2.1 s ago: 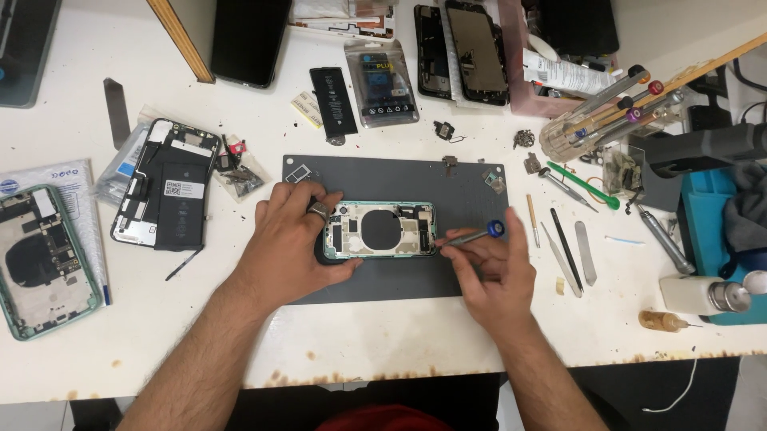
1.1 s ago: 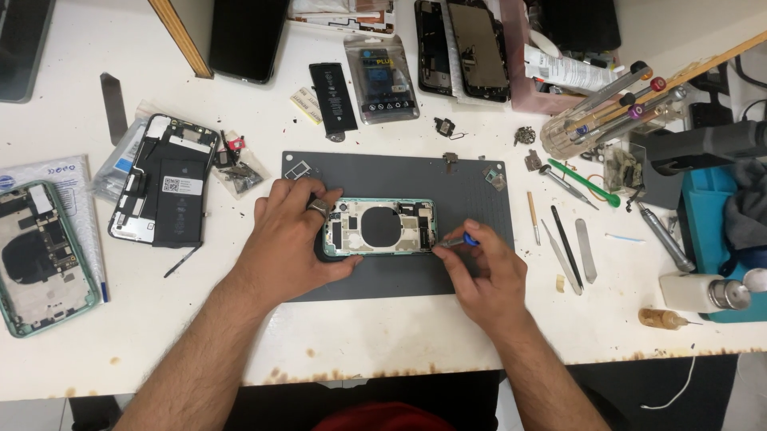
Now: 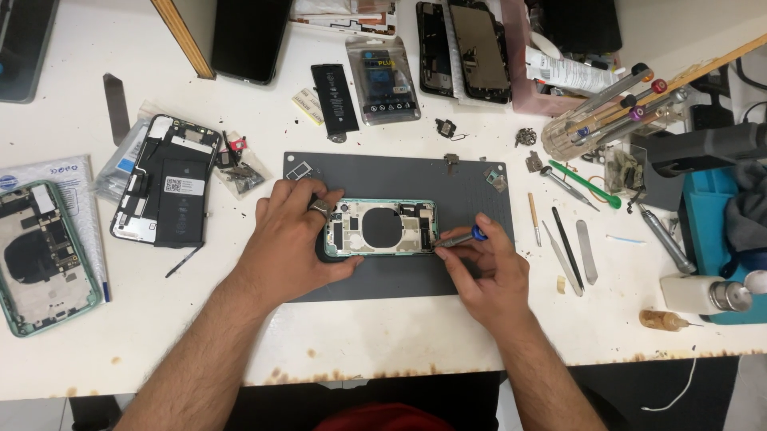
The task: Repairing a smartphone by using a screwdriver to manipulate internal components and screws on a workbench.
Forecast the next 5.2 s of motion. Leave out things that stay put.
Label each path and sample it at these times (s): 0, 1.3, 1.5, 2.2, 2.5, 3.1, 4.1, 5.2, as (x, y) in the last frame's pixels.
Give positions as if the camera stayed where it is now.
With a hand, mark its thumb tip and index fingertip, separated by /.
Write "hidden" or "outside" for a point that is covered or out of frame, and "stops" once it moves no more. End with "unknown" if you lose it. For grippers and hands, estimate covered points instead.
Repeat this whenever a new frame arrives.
blue-capped precision screwdriver: (459, 239) (457, 240) (457, 240) (460, 238) (462, 237) (501, 219) (535, 222) (520, 225)
right hand: (447, 256)/(477, 214) (453, 257)/(474, 214) (453, 257)/(476, 214) (447, 254)/(483, 211) (449, 253)/(486, 210) (485, 230)/(536, 187) (513, 230)/(524, 214) (499, 233)/(507, 219)

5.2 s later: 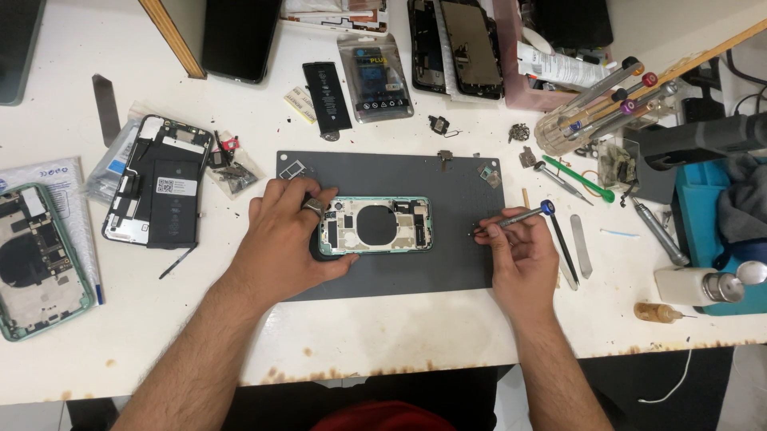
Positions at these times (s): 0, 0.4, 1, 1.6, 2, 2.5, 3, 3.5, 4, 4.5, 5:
blue-capped precision screwdriver: (514, 219) (517, 215) (518, 216) (518, 214) (519, 214) (519, 214) (516, 219) (513, 219) (511, 220) (496, 206) (474, 184)
open mint-green phone housing: (375, 225) (375, 225) (375, 226) (375, 224) (375, 224) (375, 225) (375, 224) (375, 225) (375, 224) (380, 218) (381, 208)
left hand: (350, 262)/(329, 199) (350, 262)/(329, 198) (351, 262)/(328, 199) (350, 262)/(329, 199) (350, 263)/(329, 200) (351, 262)/(328, 199) (350, 263)/(329, 199) (349, 262)/(328, 199) (349, 262)/(328, 198) (362, 256)/(333, 193) (367, 248)/(345, 181)
right hand: (494, 227)/(501, 213) (496, 226)/(507, 211) (494, 224)/(505, 211) (494, 222)/(507, 212) (494, 221)/(508, 212) (493, 221)/(507, 211) (489, 225)/(504, 214) (486, 226)/(499, 215) (485, 227)/(499, 216) (471, 219)/(481, 199) (457, 200)/(518, 147)

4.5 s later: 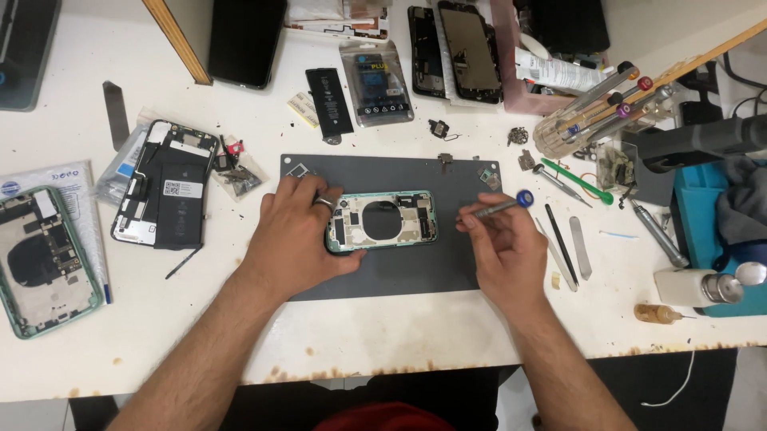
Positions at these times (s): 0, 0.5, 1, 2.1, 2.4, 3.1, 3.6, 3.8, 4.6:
blue-capped precision screwdriver: (494, 208) (471, 187) (469, 207) (466, 206) (504, 198) (510, 202) (514, 203) (514, 204) (503, 211)
left hand: (362, 258)/(334, 197) (368, 250)/(346, 185) stops
right hand: (469, 221)/(479, 201) (456, 203)/(514, 150) (454, 224)/(495, 181) (451, 222)/(493, 178) (487, 208)/(539, 166) (488, 209)/(543, 174) (490, 209)/(546, 176) (491, 211)/(546, 176) (482, 222)/(529, 189)

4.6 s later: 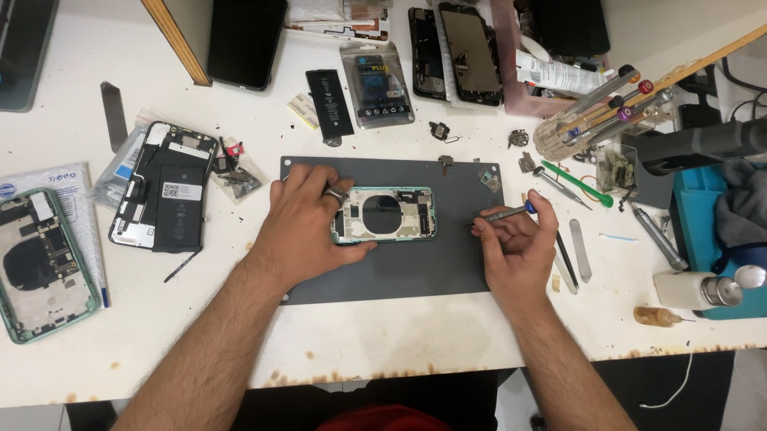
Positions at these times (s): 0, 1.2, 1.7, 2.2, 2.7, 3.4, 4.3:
blue-capped precision screwdriver: (503, 214) (493, 216) (467, 210) (465, 211) (452, 216) (453, 217) (481, 205)
right hand: (483, 225)/(530, 192) (470, 228)/(519, 193) (450, 224)/(490, 187) (448, 225)/(486, 188) (449, 225)/(463, 191) (454, 222)/(467, 192) (458, 223)/(518, 177)

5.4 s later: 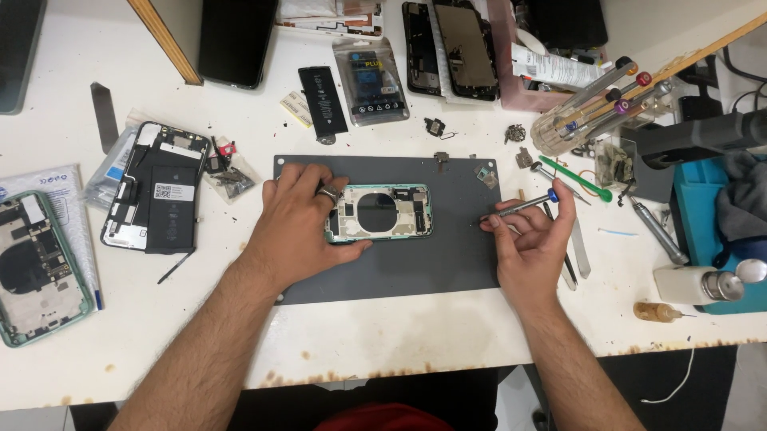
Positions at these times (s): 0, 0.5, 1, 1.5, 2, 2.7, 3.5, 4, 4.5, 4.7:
blue-capped precision screwdriver: (519, 207) (518, 209) (511, 207) (512, 208) (506, 211) (508, 216) (508, 218) (504, 221) (509, 205) (509, 209)
right hand: (497, 221)/(556, 181) (496, 224)/(555, 184) (493, 220)/(498, 197) (491, 221)/(499, 202) (489, 223)/(494, 204) (489, 227)/(493, 208) (487, 231)/(495, 210) (487, 232)/(492, 208) (498, 215)/(502, 195) (490, 218)/(496, 202)

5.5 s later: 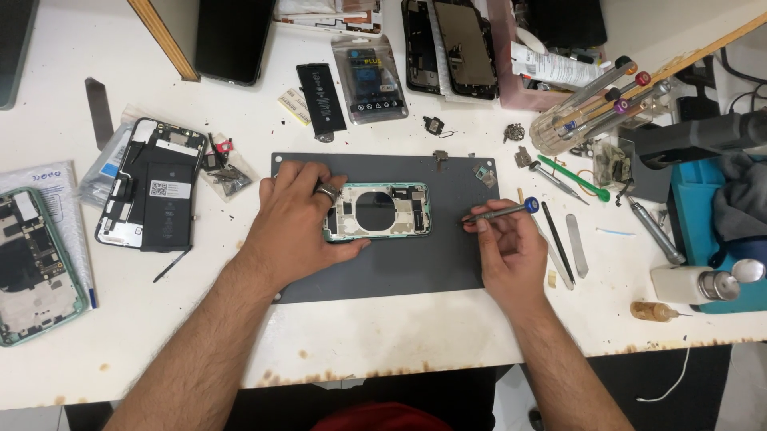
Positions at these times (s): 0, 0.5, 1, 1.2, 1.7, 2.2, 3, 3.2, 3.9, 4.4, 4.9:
blue-capped precision screwdriver: (501, 212) (505, 213) (506, 215) (508, 214) (512, 212) (513, 212) (460, 218) (458, 219) (457, 218) (441, 227) (443, 223)
right hand: (483, 223)/(487, 205) (487, 223)/(492, 207) (486, 226)/(502, 206) (489, 225)/(506, 204) (494, 226)/(511, 202) (496, 226)/(513, 200) (449, 236)/(488, 194) (448, 235)/(482, 198) (448, 233)/(479, 196) (438, 235)/(457, 207) (443, 235)/(453, 205)

